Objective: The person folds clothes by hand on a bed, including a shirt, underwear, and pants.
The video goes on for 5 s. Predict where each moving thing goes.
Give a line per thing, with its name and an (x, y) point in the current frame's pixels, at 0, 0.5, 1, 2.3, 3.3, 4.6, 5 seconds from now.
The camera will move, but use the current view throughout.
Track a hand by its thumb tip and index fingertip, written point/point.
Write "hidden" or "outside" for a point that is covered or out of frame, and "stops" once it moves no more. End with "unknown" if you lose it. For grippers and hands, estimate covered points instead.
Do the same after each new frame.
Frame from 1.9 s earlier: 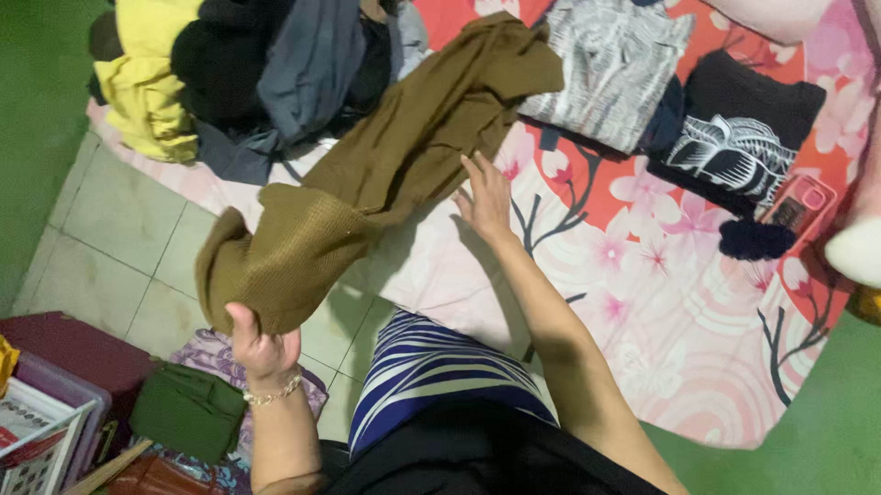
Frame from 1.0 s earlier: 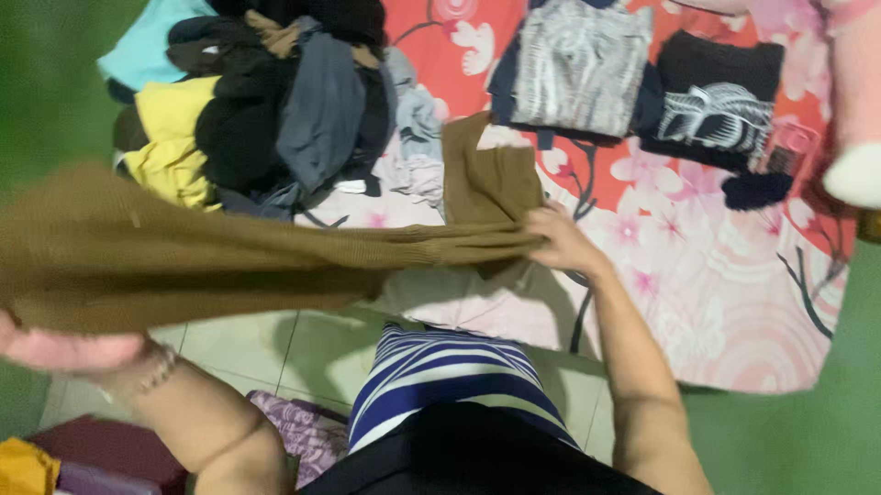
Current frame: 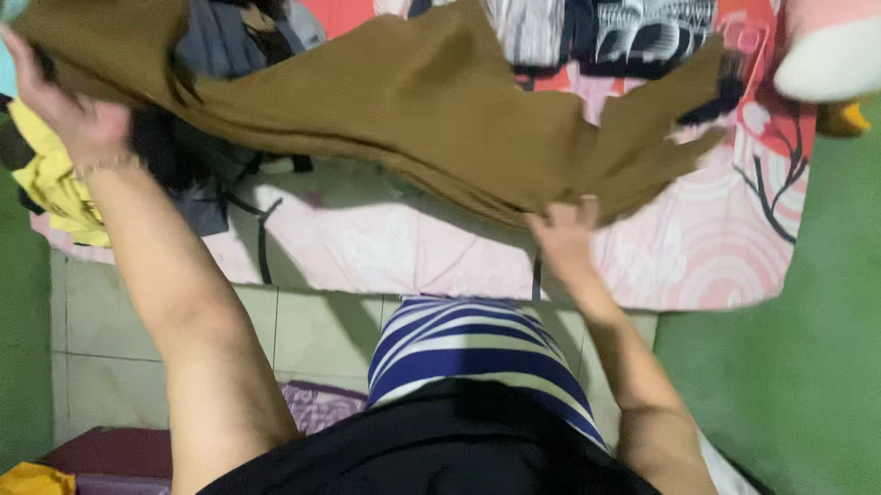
olive-brown ribbed long-sleeve shirt: (413, 117) (438, 147) (434, 158) (425, 164) (449, 165) (447, 163) (455, 156)
left hand: (8, 43)/(50, 20) (352, 222)/(358, 223) (346, 192)/(353, 194) (365, 182)/(374, 187) (373, 212)/(377, 204) stops
right hand: (545, 230)/(534, 220) (582, 217)/(605, 209) (611, 258)/(614, 262) (593, 247)/(595, 248) (586, 243)/(595, 242) (590, 225)/(592, 225) (645, 213)/(642, 223)

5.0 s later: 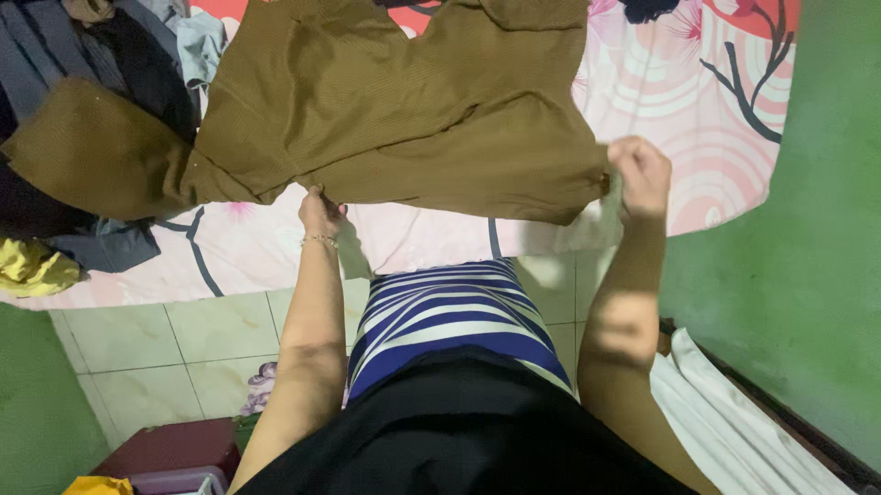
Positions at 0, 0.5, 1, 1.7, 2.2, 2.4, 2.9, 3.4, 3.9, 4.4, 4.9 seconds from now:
olive-brown ribbed long-sleeve shirt: (385, 113) (384, 113) (383, 119) (390, 118) (388, 114) (389, 114) (399, 108) (371, 112) (351, 123) (364, 122) (387, 108)
left hand: (317, 186)/(324, 185) (317, 185)/(326, 187) (319, 188)/(326, 188) (359, 165)/(334, 153) (503, 124)/(506, 101) (510, 119)/(523, 101) (551, 107)/(544, 98) (554, 143)/(557, 129) (335, 165)/(297, 166) (281, 153)/(296, 154) (157, 135)/(161, 114)
right hand: (616, 149)/(614, 161) (548, 153)/(558, 144) (573, 160)/(575, 145) (564, 232)/(563, 221) (540, 288)/(534, 283) (539, 275)/(534, 269) (569, 168)/(565, 158) (589, 142)/(585, 129) (589, 140)/(581, 125) (624, 151)/(622, 143) (793, 128)/(809, 114)

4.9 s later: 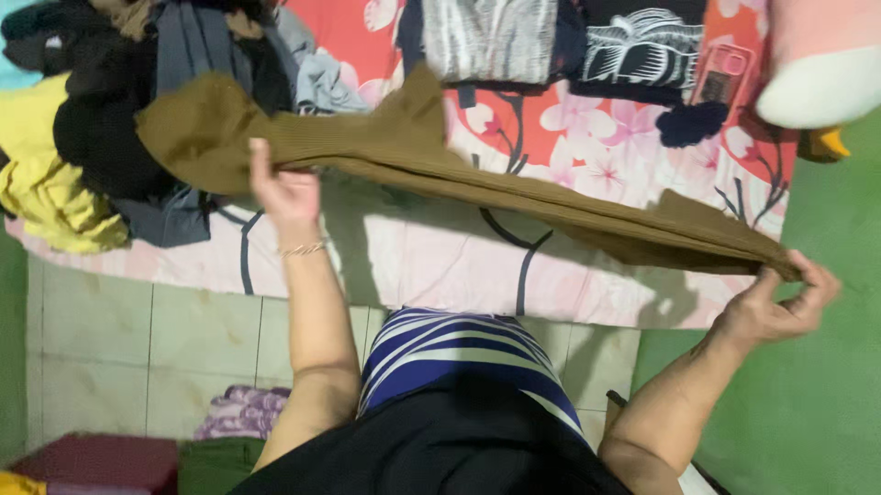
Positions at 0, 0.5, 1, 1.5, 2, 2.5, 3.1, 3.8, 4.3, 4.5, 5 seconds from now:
olive-brown ribbed long-sleeve shirt: (461, 176) (488, 174) (467, 33) (466, 186) (453, 205) (469, 194) (425, 196) (439, 203) (447, 196) (462, 185) (485, 191)
left hand: (259, 150)/(266, 136) (167, 23)/(186, 25) (126, 42)/(143, 16) (302, 256)/(306, 251) (301, 279)/(317, 272) (309, 274)/(319, 277) (317, 285)/(326, 282) (290, 246)/(248, 219) (429, 246)/(437, 222) (472, 252)/(476, 231) (382, 222)/(397, 206)
right hand: (763, 263)/(775, 254) (789, 187)/(807, 171) (816, 168)/(823, 161) (626, 290)/(617, 284) (608, 299)/(613, 292) (373, 216)/(373, 208) (264, 191)/(278, 188) (349, 236)/(325, 223) (458, 262)/(433, 175) (492, 257)/(478, 215) (532, 347)/(529, 316)

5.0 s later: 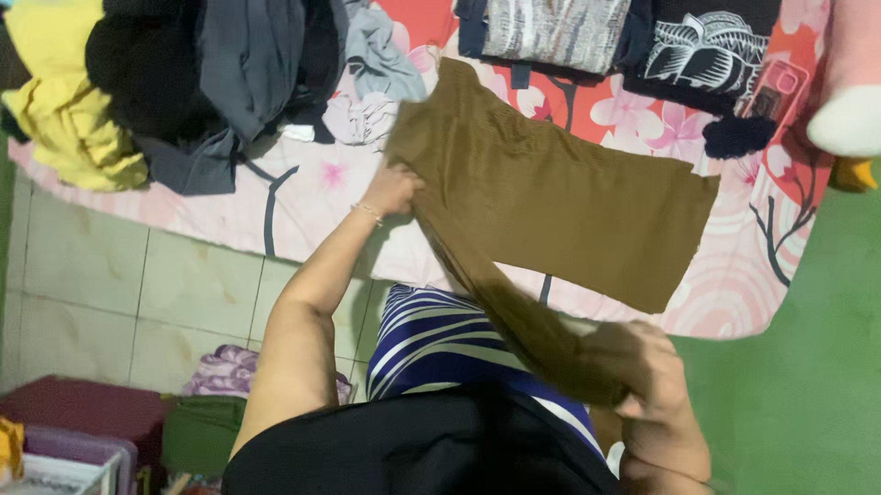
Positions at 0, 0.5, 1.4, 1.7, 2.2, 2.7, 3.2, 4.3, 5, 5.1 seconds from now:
olive-brown ribbed long-sleeve shirt: (537, 199) (549, 195) (584, 202) (585, 211) (571, 208) (594, 217) (567, 223) (566, 214) (565, 218) (559, 220)
left hand: (406, 209)/(424, 194) (387, 189)/(397, 176) (464, 113)/(473, 82) (439, 115)/(433, 101) (447, 217)/(450, 194) (449, 170)/(433, 155) (471, 203)/(464, 187) (505, 257)/(484, 194) (506, 266)/(495, 202) (505, 266)/(495, 203)
right hand: (605, 392)/(596, 353) (642, 353)/(648, 335) (662, 385)/(672, 368) (672, 392)/(685, 377) (714, 360)/(726, 345) (759, 295)/(774, 285) (670, 260)/(672, 263) (691, 261)/(693, 258) (577, 248)/(595, 229) (533, 258)/(542, 233)

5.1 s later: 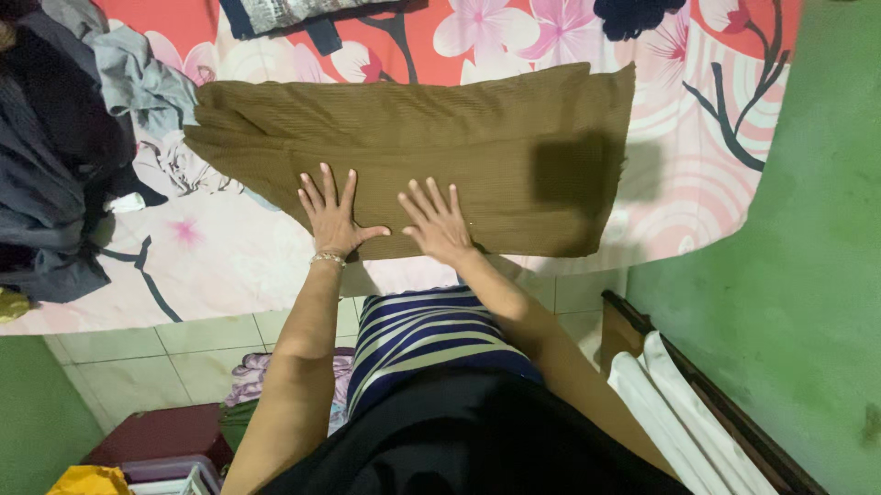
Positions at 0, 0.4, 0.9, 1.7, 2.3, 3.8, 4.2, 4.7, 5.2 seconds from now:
olive-brown ribbed long-sleeve shirt: (434, 162) (436, 163) (423, 169) (428, 159) (423, 140) (411, 140) (399, 146) (392, 148) (405, 147)
left hand: (390, 238)/(352, 172) (387, 234)/(349, 173) (344, 259)/(312, 216) (337, 250)/(340, 223) (314, 182)/(305, 177) (333, 163)/(306, 131) (261, 199)/(228, 214) (272, 194)/(282, 201) (238, 163)/(234, 145)
right hand: (411, 223)/(415, 188) (583, 176)/(612, 152) (532, 202)/(555, 172) (561, 230)/(548, 198) (586, 164)/(589, 159) (510, 133)/(528, 93) (489, 130)/(517, 93) (285, 231)/(255, 195) (312, 212)/(281, 183)

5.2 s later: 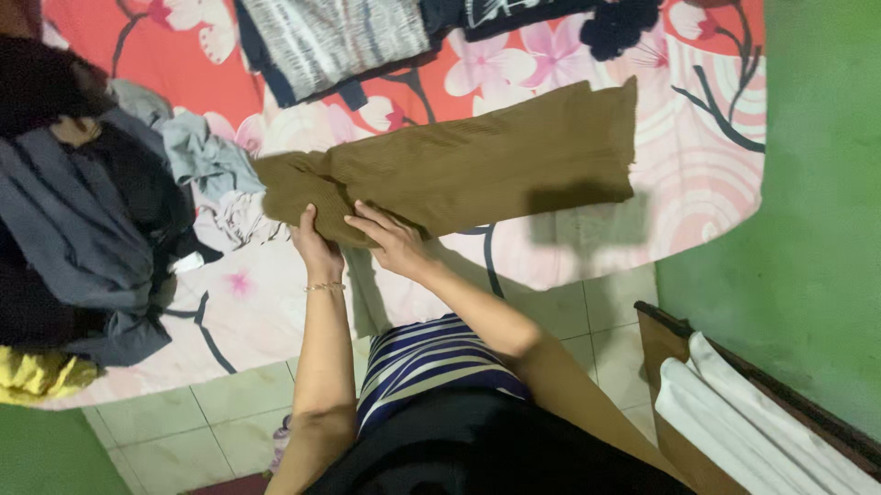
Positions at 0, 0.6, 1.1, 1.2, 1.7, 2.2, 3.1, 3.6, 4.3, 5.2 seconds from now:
olive-brown ribbed long-sleeve shirt: (454, 172) (553, 128) (541, 137) (540, 137) (545, 133) (545, 154) (556, 149) (539, 189) (309, 48) outside
left hand: (311, 206)/(304, 192) (559, 168)/(561, 126) (511, 200)/(497, 156) (512, 201)/(497, 157) (524, 202)/(503, 153) (515, 192)/(486, 148) (487, 192)/(471, 190) (429, 214)/(463, 227) (249, 95)/(269, 87) (231, 25)/(233, 19)
right hand: (377, 243)/(351, 218) (562, 197)/(581, 176) (569, 196)/(589, 183) (579, 184)/(591, 182) (552, 159)/(563, 134) (615, 104)/(650, 94) (546, 231)/(541, 227) (550, 265)/(546, 236) outside/(341, 13) outside

